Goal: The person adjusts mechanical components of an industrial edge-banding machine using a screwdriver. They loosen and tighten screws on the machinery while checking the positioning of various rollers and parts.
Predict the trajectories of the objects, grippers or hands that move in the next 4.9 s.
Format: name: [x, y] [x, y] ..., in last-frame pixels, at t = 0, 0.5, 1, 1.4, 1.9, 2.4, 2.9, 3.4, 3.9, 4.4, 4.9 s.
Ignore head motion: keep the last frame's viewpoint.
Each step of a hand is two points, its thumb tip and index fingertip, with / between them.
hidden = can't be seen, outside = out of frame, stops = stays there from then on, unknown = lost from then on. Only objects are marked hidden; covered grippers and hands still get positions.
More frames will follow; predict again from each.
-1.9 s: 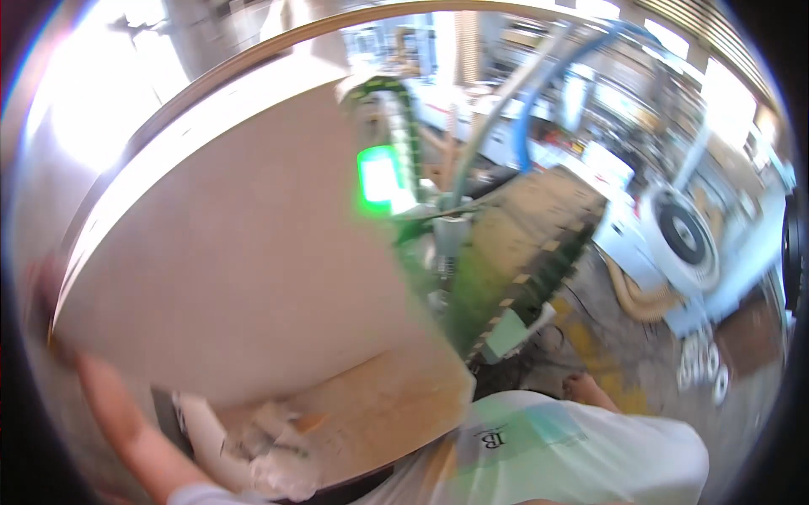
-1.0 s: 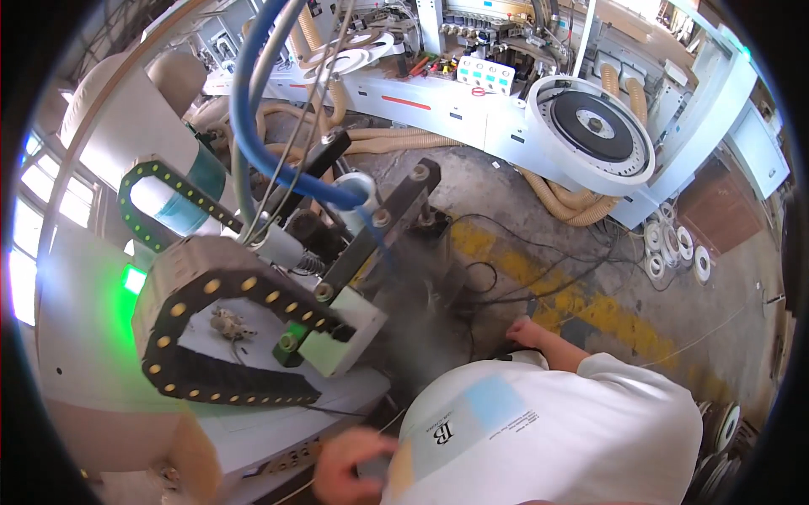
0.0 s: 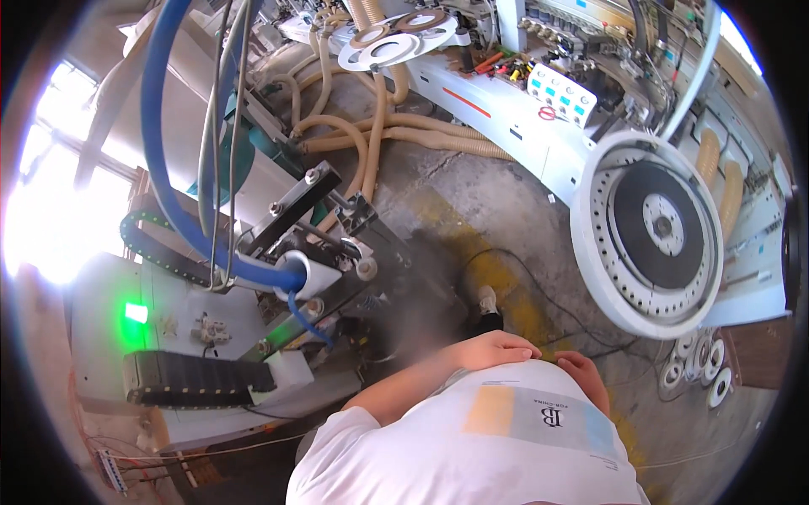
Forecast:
thin pale edge-band trimming: [549, 357] [529, 239] [509, 153] hidden hidden hidden hidden hidden hidden hidden hidden
left hand: [529, 354]/[536, 355] [503, 224]/[502, 229] [490, 143]/[487, 153] [483, 170]/[481, 172] [413, 99]/[412, 99] [329, 51]/[318, 48] [340, 47]/[328, 44] [367, 43]/[352, 38] [368, 24]/[362, 26] [521, 50]/[524, 49] [586, 54]/[591, 44]
right hand: [561, 360]/[558, 356] [553, 231]/[559, 239] [534, 149]/[538, 157] [543, 188]/[549, 190] [520, 178]/[529, 190] [514, 167]/[525, 180] [526, 169]/[536, 183] [570, 172]/[571, 180] [581, 173]/[581, 177] [581, 140]/[584, 151] [668, 88]/[668, 93]

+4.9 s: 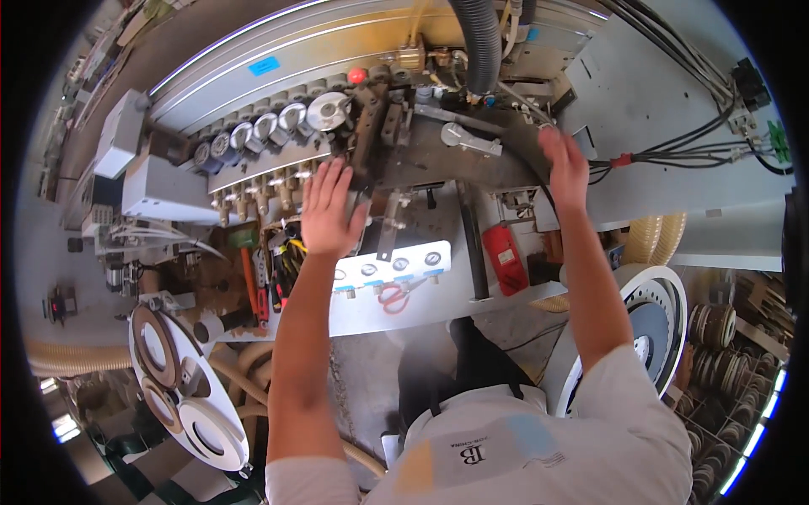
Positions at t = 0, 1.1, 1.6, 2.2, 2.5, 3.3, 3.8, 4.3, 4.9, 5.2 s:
small steel open-end wrench: [285, 312] [285, 312] [285, 312] [285, 312] [285, 312] [285, 312] [285, 312] [285, 312] [285, 312] [299, 302]
left hand: [362, 204]/[350, 168] [349, 212]/[349, 171] [350, 212]/[352, 170] [346, 214]/[346, 172] [346, 214]/[348, 171] [345, 214]/[348, 172] [364, 204]/[354, 166] [383, 199]/[363, 162] [305, 267]/[291, 259] [297, 287]/[284, 288]
right hand: [554, 137]/[546, 133] [543, 72]/[543, 79] [545, 71]/[545, 77] [538, 72]/[537, 78] [540, 73]/[537, 78] [497, 179]/[495, 178] [545, 105]/[548, 102] [570, 110]/[561, 110] [489, 173]/[510, 177] [494, 171]/[517, 173]

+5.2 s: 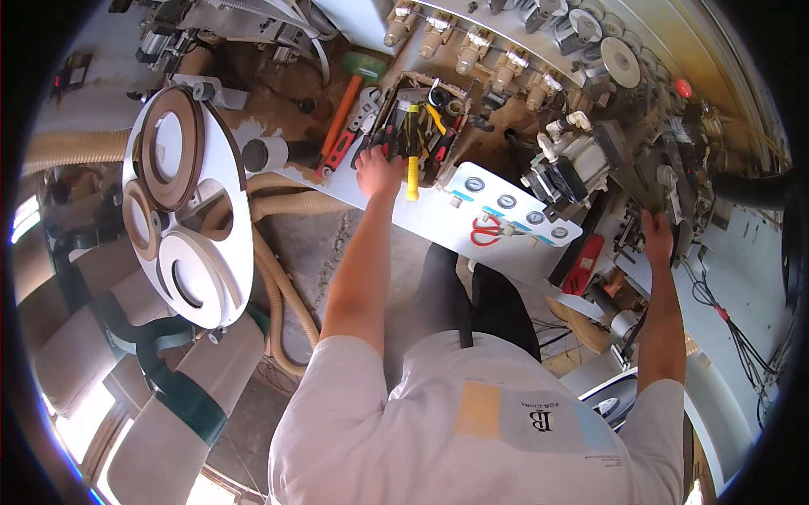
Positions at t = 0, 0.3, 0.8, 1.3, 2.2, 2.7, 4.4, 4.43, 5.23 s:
long flat screwdriver with black and red handle: [369, 134] [369, 134] [369, 134] [363, 144] [680, 183] [681, 189] [692, 218] [688, 227] [627, 332]
left hand: [396, 156]/[378, 147] [417, 173]/[401, 163] [393, 192]/[389, 194] [345, 163]/[343, 156] [645, 191]/[654, 167] [670, 202]/[664, 185] [671, 225]/[665, 198] [659, 241]/[655, 207] [540, 331]/[560, 294]
right hand: [646, 211]/[654, 226] [646, 212]/[655, 227] [648, 214]/[657, 227] [643, 211]/[649, 220] [629, 202]/[641, 223] [629, 200]/[641, 220] [633, 204]/[638, 219] [635, 206]/[638, 218] [663, 274]/[646, 274]

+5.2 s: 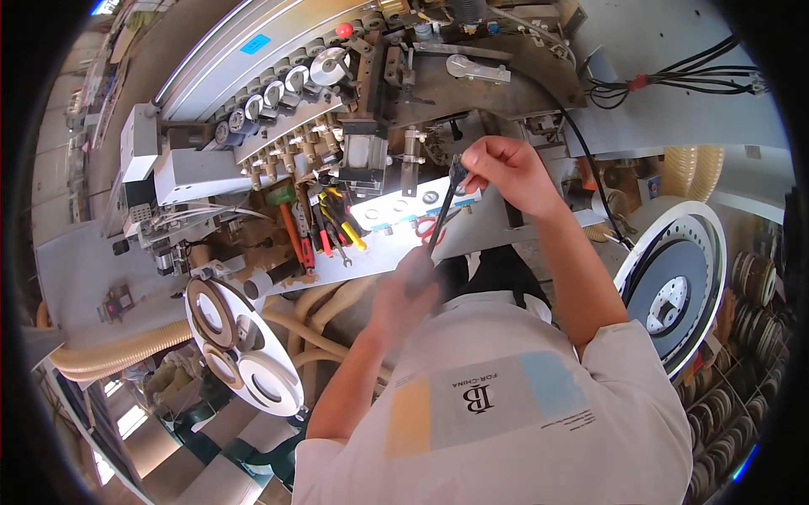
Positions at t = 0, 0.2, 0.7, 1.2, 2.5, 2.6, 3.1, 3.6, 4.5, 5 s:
long flat screwdriver with black and red handle: [434, 240] [439, 258] [445, 292] [434, 268] [396, 193] [404, 173] [411, 61] [401, 49] [399, 40] [398, 36]
left hand: [431, 287]/[423, 249] [416, 306]/[418, 271] [411, 339]/[422, 304] [413, 326]/[415, 287] [391, 236]/[378, 194] [402, 222]/[393, 183] [402, 85]/[399, 62] [403, 51]/[411, 46] [406, 45]/[414, 49] [397, 41]/[404, 40]
right hand: [467, 152]/[464, 167] [483, 201]/[488, 205] [496, 251]/[516, 246] [483, 219]/[488, 217] [492, 189]/[494, 181] [479, 183]/[482, 175] [403, 69]/[393, 78] [401, 42]/[392, 49] [408, 35]/[394, 39] [402, 34]/[391, 40]

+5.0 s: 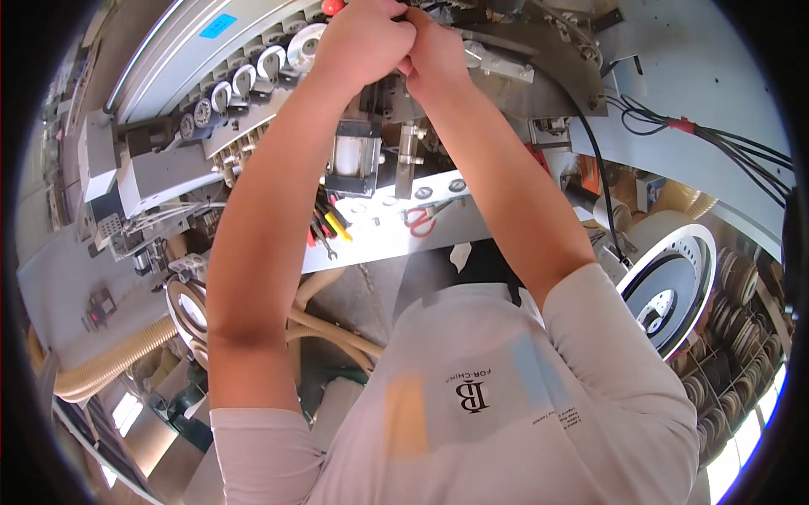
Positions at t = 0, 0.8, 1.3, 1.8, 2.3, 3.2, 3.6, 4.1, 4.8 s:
long flat screwdriver with black and red handle: [403, 13] hidden hidden hidden hidden [421, 264] [435, 305] [440, 308] [383, 355]
left hand: [404, 23]/[411, 19] [415, 17]/[419, 19] [417, 14]/[426, 15] [421, 26]/[426, 19] [422, 28]/[427, 30] [396, 294]/[390, 270] [394, 332]/[397, 311] [400, 345]/[398, 321] [393, 367]/[388, 349]
right hand: [408, 10]/[392, 16] [415, 11]/[393, 5] [411, 8]/outside [421, 13]/[407, 17] [421, 16]/[409, 25] [501, 195]/[496, 171] [514, 267]/[508, 259] [509, 264]/[512, 260] [588, 249]/[597, 244]

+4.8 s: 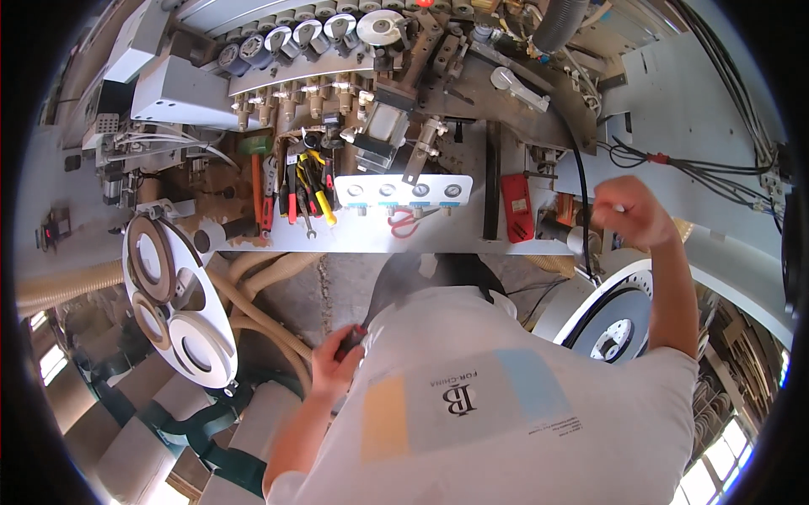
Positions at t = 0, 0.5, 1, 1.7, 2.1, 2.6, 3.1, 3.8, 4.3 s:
long flat screwdriver with black and red handle: [358, 333] [394, 249] [484, 88] [512, 55] [521, 68] [515, 64] [514, 66] [502, 83] [449, 195]
left hand: [366, 348]/[364, 328] [383, 295]/[390, 283] [496, 115]/[488, 97] [521, 60]/[524, 66] [514, 51]/[523, 53] [508, 49]/[517, 49] [507, 51]/[515, 53] [519, 109]/[507, 88] [449, 230]/[444, 215]
right hand: [584, 226]/[590, 226] [476, 11]/outside [498, 93]/[490, 105] [524, 54]/[514, 62] [520, 47]/[503, 50] [513, 48]/[496, 49] [512, 50]/[497, 52] [510, 87]/[497, 88] [465, 196]/[460, 181]

